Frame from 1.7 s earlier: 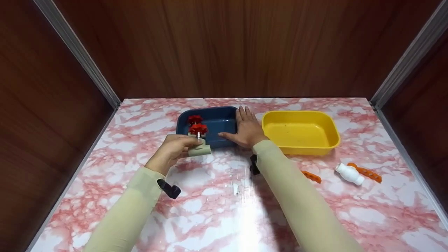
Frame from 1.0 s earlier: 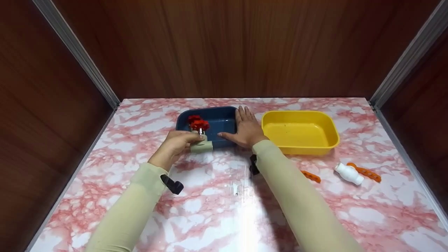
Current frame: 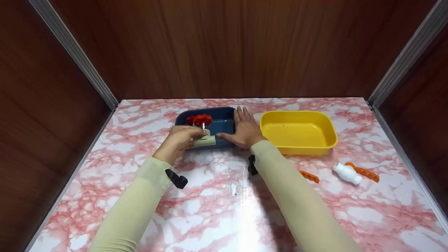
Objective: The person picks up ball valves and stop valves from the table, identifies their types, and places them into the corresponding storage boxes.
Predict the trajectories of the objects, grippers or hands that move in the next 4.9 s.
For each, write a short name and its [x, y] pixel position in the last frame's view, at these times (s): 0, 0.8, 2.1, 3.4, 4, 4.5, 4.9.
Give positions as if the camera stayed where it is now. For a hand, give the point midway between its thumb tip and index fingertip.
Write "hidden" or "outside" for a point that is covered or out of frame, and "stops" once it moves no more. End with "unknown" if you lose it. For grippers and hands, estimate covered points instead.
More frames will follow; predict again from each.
beige stop valve with red handwheel: [204, 134] [208, 130] [205, 124] [208, 121] [211, 120] stops
left hand: [211, 130] [213, 126] [211, 119] [213, 116] [215, 116] stops

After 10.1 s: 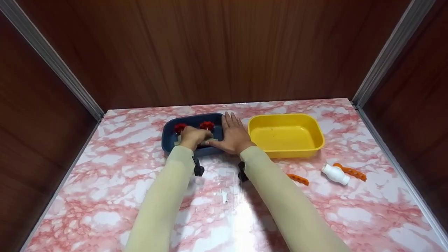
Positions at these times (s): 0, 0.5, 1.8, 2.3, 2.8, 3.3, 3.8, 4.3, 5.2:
left hand: [210, 133] [210, 133] [210, 134] [211, 128] [218, 117] [238, 112] [258, 126] [264, 131] [265, 132]
right hand: [219, 126] [218, 126] [219, 126] [217, 125] [226, 121] [249, 116] [281, 112] [297, 110] [331, 121]

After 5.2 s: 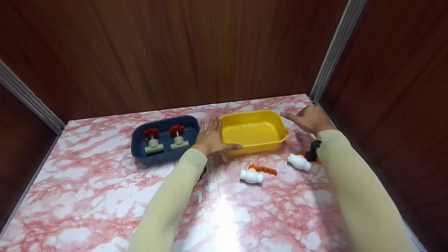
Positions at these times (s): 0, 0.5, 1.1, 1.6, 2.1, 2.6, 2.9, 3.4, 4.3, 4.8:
right hand: [292, 115] [300, 126] [300, 141] [300, 147] [299, 151] [298, 155] [297, 157] [298, 156] stops

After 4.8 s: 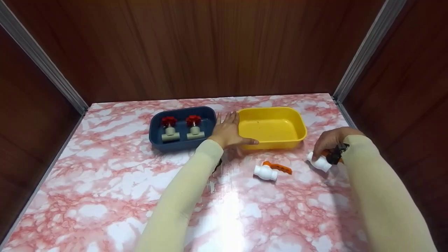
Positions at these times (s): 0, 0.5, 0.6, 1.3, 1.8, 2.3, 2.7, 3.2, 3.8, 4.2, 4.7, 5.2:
white ball valve with orange lever: [321, 161] [322, 158] [322, 157] [320, 150] [313, 145] [307, 141] [302, 139] [295, 137] [289, 135] [285, 135] [279, 134] [274, 131]
right hand: [318, 155] [317, 153] [317, 153] [315, 143] [309, 140] [302, 137] [297, 135] [290, 135] [285, 132] [282, 132] [275, 132] [270, 129]

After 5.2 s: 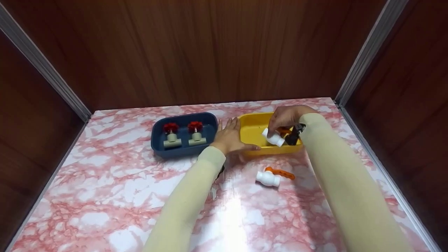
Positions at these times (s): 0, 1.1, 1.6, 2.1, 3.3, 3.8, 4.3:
white ball valve with orange lever: [276, 137] [266, 137] [261, 138] [258, 139] [255, 140] stops
right hand: [272, 134] [261, 134] [258, 137] [256, 137] [255, 139] [254, 139] [252, 137]

